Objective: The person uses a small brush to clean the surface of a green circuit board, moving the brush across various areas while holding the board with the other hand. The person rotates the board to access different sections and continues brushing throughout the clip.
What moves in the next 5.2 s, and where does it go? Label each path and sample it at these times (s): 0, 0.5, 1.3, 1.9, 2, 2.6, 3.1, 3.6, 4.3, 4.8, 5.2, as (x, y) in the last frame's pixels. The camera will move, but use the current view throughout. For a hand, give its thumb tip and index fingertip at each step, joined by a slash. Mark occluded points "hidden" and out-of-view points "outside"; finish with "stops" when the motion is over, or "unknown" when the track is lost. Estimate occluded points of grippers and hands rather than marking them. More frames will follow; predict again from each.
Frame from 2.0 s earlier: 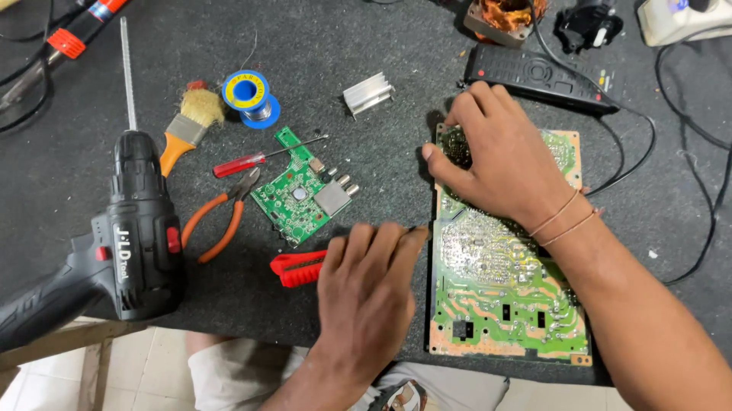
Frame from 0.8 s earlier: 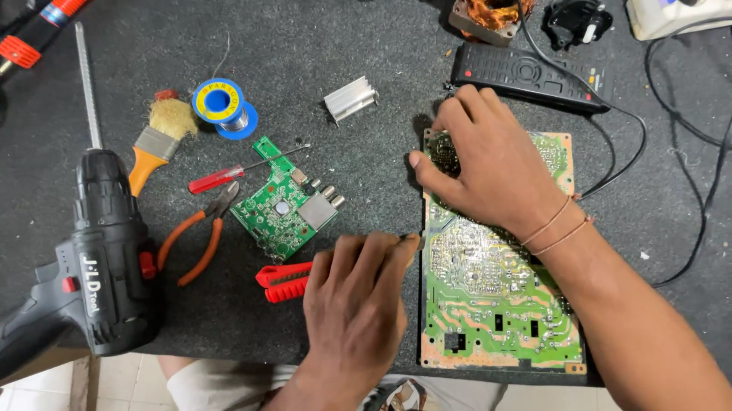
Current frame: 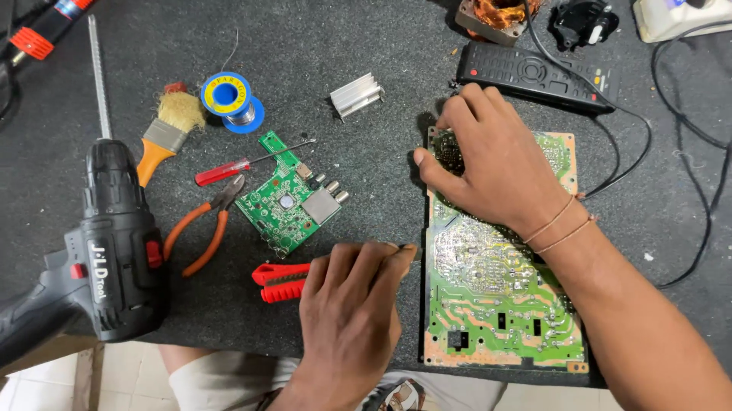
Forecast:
red utility knife: (292, 281) (298, 282) (298, 289) (295, 297) (300, 290) (301, 281) (299, 287) (295, 291) (299, 275) stops
left hand: (395, 272)/(413, 249) (404, 280)/(423, 254) (404, 274)/(420, 256) (398, 280)/(418, 261) (397, 274)/(422, 251) (407, 260)/(423, 247) (397, 270)/(420, 249) (396, 273)/(415, 252) (401, 262)/(417, 242) stops

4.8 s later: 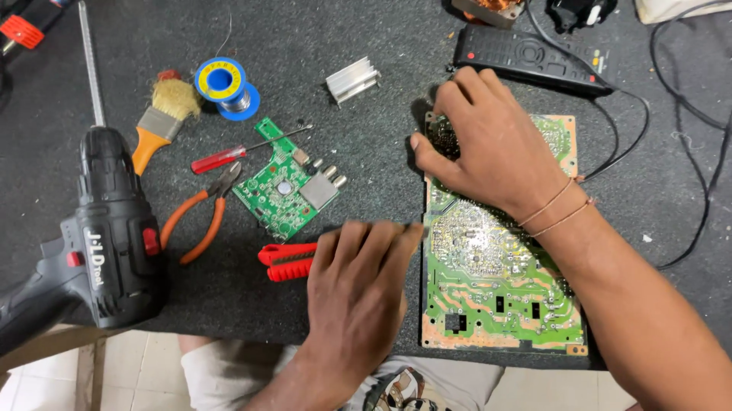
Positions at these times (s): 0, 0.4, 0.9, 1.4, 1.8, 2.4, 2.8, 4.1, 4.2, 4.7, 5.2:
large green circuit board: (502, 237) (499, 237) (500, 238) (499, 237) (502, 237) (500, 241) (501, 240) (538, 216) (540, 211) (551, 205) (537, 210)
red utility knife: (297, 260) (295, 261) (296, 261) (297, 260) (298, 262) (277, 283) (280, 281) (283, 271) (283, 273) (282, 274) (276, 284)
left hand: (399, 246)/(418, 225) (398, 247)/(417, 226) (397, 245)/(416, 227) (406, 238)/(418, 224) (400, 247)/(417, 227) (385, 255)/(405, 243) (379, 255)/(402, 238) (409, 254)/(406, 232) (410, 254)/(405, 232) (409, 253)/(405, 235) (410, 266)/(407, 247)
right hand: (414, 139)/(446, 119) (414, 134)/(446, 116) (413, 138)/(448, 120) (412, 137)/(447, 119) (414, 139)/(448, 117) (416, 137)/(448, 119) (414, 137)/(449, 121) (534, 71)/(577, 66) (545, 65)/(591, 62) (580, 44)/(620, 80) (547, 61)/(595, 95)

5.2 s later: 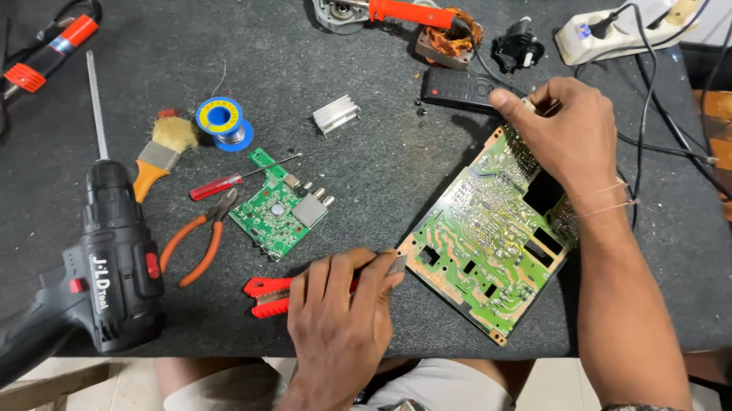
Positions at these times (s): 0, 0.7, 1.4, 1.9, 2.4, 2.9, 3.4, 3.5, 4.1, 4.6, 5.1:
large green circuit board: (501, 219) (479, 207) (468, 213) (451, 216) (461, 205) (489, 214) (459, 236) (455, 240) (447, 241) (461, 223) (467, 225)
red utility knife: (279, 295) (278, 285) (274, 288) (264, 317) (263, 310) (271, 309) (268, 299) (264, 301) (243, 322) (262, 320) (263, 317)
left hand: (398, 269)/(394, 254) (394, 268)/(384, 247) (379, 281)/(382, 265) (376, 301)/(376, 283) (371, 289)/(376, 274) (368, 291)/(385, 270) (375, 276)/(380, 256) (373, 281)/(376, 259) (351, 295)/(359, 279) (368, 287)/(372, 269) (375, 283)/(371, 264)
right hand: (495, 96)/(536, 122) (496, 94)/(535, 118) (471, 153)/(478, 99) (457, 150)/(486, 119) (475, 137)/(506, 104) (552, 84)/(542, 109) (505, 150)/(477, 148) (490, 172)/(450, 164) (469, 171)/(455, 162) (484, 156)/(471, 140) (541, 101)/(539, 140)

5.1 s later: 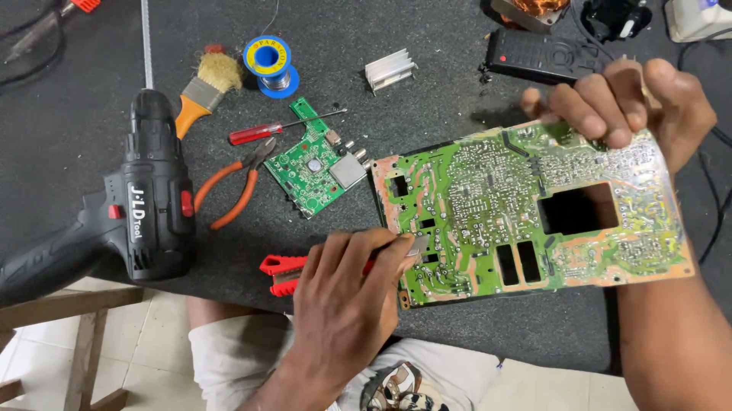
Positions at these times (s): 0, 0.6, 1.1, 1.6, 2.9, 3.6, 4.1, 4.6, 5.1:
red utility knife: (292, 274) (285, 280) (286, 281) (285, 283) (289, 285) (287, 291) (290, 294) stops
right hand: (660, 74)/(640, 124) (634, 93)/(646, 139) (637, 99)/(649, 145) (631, 102)/(661, 141) (626, 110)/(665, 147) (613, 113)/(660, 155) (612, 110)/(656, 151) stops

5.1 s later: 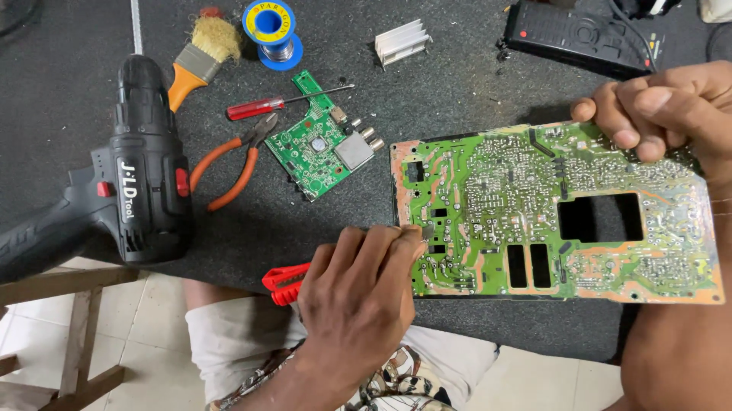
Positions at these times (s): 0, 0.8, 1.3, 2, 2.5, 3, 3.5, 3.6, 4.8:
left hand: (420, 240)/(418, 237) (418, 249)/(418, 244) (418, 247)/(416, 240) (416, 251)/(414, 244) (413, 253)/(415, 242) (413, 254)/(413, 241) (414, 252)/(413, 240) (406, 253)/(415, 240) (416, 245)/(412, 240)

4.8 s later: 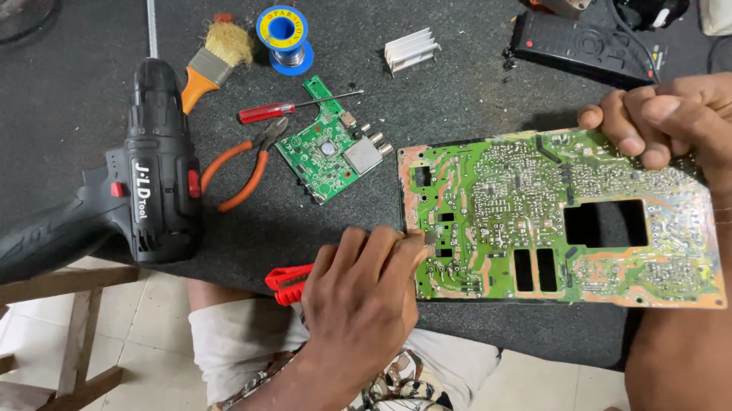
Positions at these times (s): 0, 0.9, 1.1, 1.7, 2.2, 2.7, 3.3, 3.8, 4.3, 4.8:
right hand: (647, 97)/(693, 147) (655, 98)/(688, 138) (659, 102)/(688, 143) (660, 98)/(686, 142) (667, 101)/(688, 148) (660, 102)/(682, 142) (654, 98)/(687, 145) stops

